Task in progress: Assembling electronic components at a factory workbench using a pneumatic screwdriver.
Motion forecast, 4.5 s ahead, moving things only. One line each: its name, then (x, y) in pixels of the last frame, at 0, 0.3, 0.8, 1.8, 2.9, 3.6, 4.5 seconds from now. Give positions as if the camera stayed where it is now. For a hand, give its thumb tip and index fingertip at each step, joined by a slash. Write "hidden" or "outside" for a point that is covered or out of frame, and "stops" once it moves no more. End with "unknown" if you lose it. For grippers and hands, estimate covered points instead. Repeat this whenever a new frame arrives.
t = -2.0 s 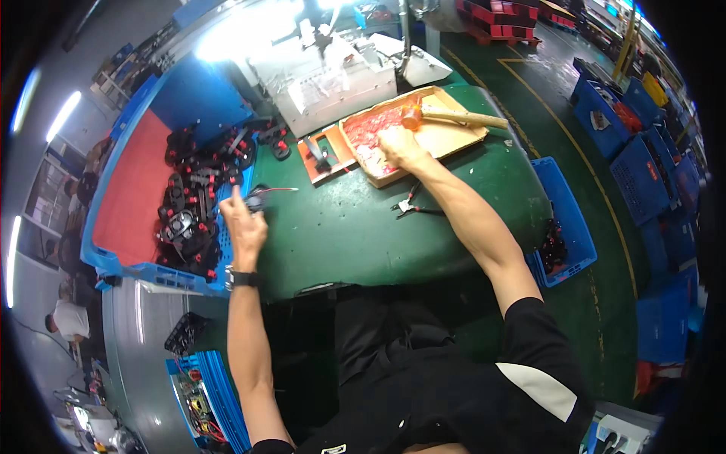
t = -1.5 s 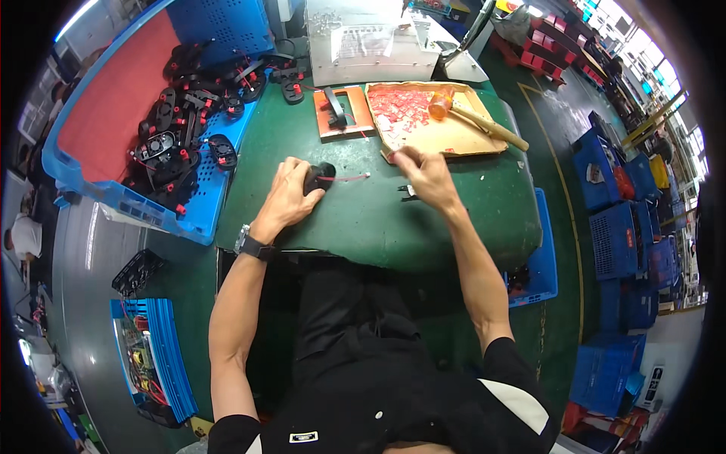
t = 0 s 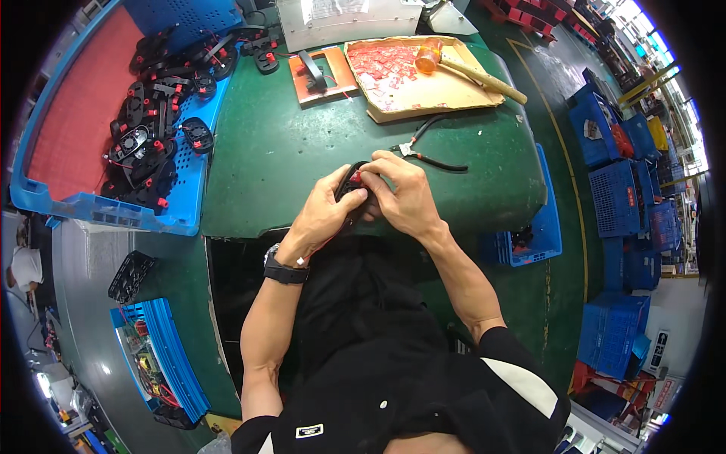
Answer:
black oval housing with red wire: (353, 193) (354, 199) (348, 195) (344, 200) (341, 208) (390, 200) hidden
black oval housing with red wire: (196, 135) (196, 135) (196, 135) (196, 135) (196, 135) (196, 135) (239, 137)
black and red pneumatic screwdriver: hidden hidden hidden (464, 54) (368, 69) hidden outside
small red plastic clip: (356, 178) (355, 184) (354, 181) (360, 181) (357, 192) (400, 192) hidden
left hand: (364, 191)/(373, 179) (357, 192)/(370, 184) (350, 181)/(364, 182) (354, 179)/(362, 188) (356, 187)/(361, 191) (387, 202)/(380, 190) (242, 153)/(235, 123)
right hand: (364, 181)/(364, 175) (365, 184)/(366, 181) (375, 156)/(374, 148) (415, 10)/outside (341, 106)/(365, 97) (408, 185)/(401, 183) (391, 84)/(386, 75)

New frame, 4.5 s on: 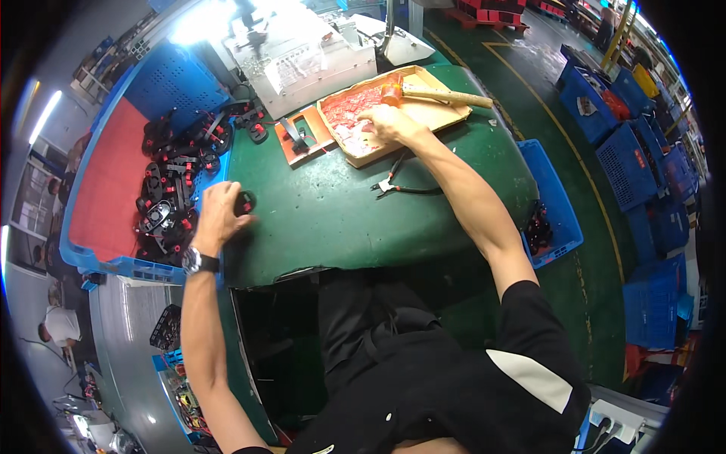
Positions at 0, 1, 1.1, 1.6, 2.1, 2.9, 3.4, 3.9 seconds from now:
black oval housing with red wire: (242, 203) (324, 226) (325, 227) (326, 232) (334, 238) (340, 245) (336, 245) (343, 248)
black and red pneumatic screwdriver: (244, 11) hidden hidden hidden hidden hidden hidden outside
small red plastic clip: hidden (354, 213) (354, 213) (354, 220) (350, 230) (340, 226) (344, 229) (357, 233)
left hand: (249, 216)/(237, 192) (348, 214)/(342, 204) (348, 213)/(341, 205) (347, 220)/(342, 211) (348, 223)/(349, 218) (344, 233)/(355, 227) (340, 229)/(352, 229) (343, 232)/(354, 236)
right hand: (364, 128)/(358, 120) (357, 211)/(355, 216) (356, 210)/(354, 216) (355, 217)/(345, 213) (351, 222)/(351, 220) (347, 222)/(348, 221) (320, 75)/(325, 63) outside

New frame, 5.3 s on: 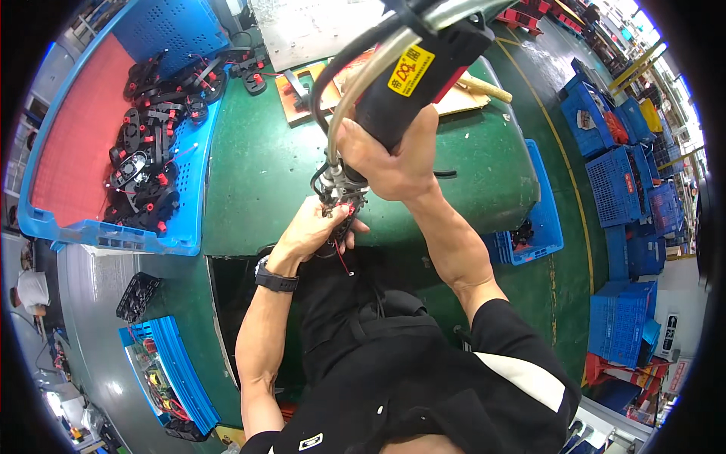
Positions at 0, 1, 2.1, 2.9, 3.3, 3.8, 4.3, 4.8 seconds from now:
black oval housing with red wire: (338, 227) (502, 165) hidden hidden hidden hidden hidden hidden
black oval housing with red wire: hidden hidden (299, 177) (297, 164) (316, 187) (342, 205) (349, 208) (346, 214)
small red plastic clip: hidden hidden hidden hidden (338, 188) (355, 199) (358, 201) (351, 205)
left hand: (351, 202)/(356, 207) (285, 161)/(275, 130) (287, 168)/(284, 160) (299, 165)/(294, 161) (330, 195)/(312, 185) (355, 209)/(364, 195) (361, 214)/(364, 203) (354, 208)/(359, 202)
right hand: (327, 128)/(340, 94) (522, 169)/(513, 167) (397, 92)/(398, 89) (366, 184)/(369, 176) (344, 186)/(342, 186) (361, 201)/(360, 197) (363, 194)/(364, 192) (359, 200)/(359, 195)

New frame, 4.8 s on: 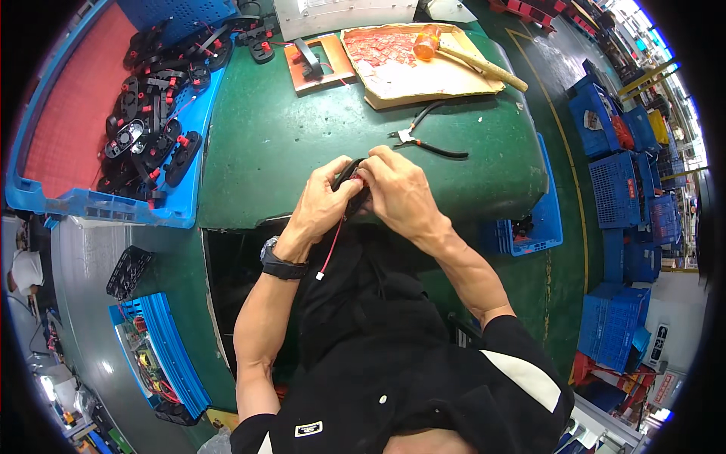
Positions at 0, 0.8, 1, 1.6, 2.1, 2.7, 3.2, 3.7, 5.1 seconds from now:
black and red pneumatic screwdriver: hidden outside outside (497, 23) (445, 58) (404, 61) (447, 49) (403, 60) (439, 53)

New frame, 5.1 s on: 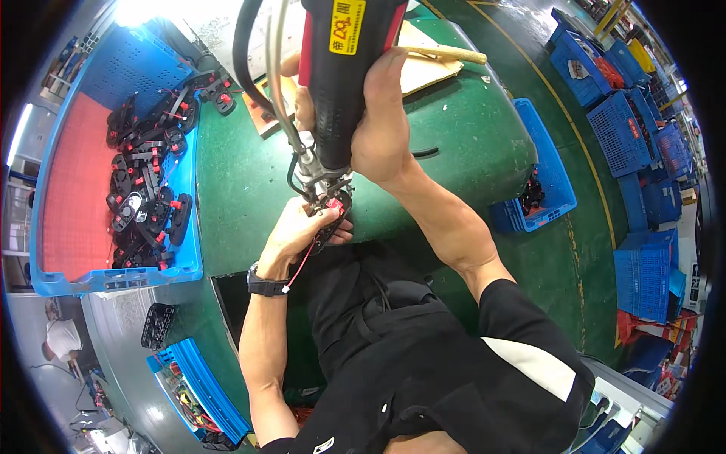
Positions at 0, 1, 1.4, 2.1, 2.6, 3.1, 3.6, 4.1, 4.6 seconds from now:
black and red pneumatic screwdriver: (340, 74) (321, 75) (302, 78) (392, 33) (345, 74) (335, 82) (335, 86) (336, 71) hidden
right hand: (409, 49)/(280, 76) (316, 97)/(273, 83) (287, 113)/(260, 94) (319, 23)/(349, 14) (269, 118)/(287, 81) (269, 124)/(285, 92) (269, 127)/(286, 105) (274, 103)/(290, 71) (331, 191)/(332, 172)

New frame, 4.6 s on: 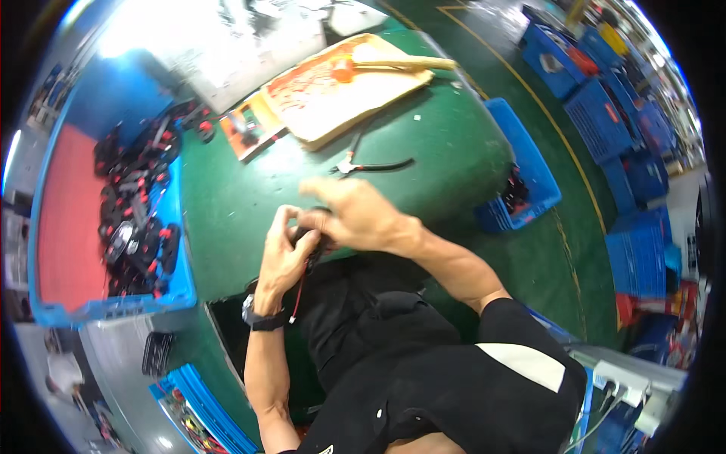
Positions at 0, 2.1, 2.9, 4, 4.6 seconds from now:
black and red pneumatic screwdriver: hidden hidden hidden (245, 55) (257, 94)
small red plastic clip: hidden (284, 200) (297, 200) (301, 206) (303, 211)
left hand: (314, 232)/(306, 222) (283, 208)/(292, 192) (293, 203)/(303, 200) (295, 206)/(306, 211) (294, 209)/(306, 212)
right hand: (306, 213)/(306, 194) (293, 193)/(284, 193) (302, 195)/(313, 194) (204, 81)/(212, 66) (219, 143)/(225, 111)

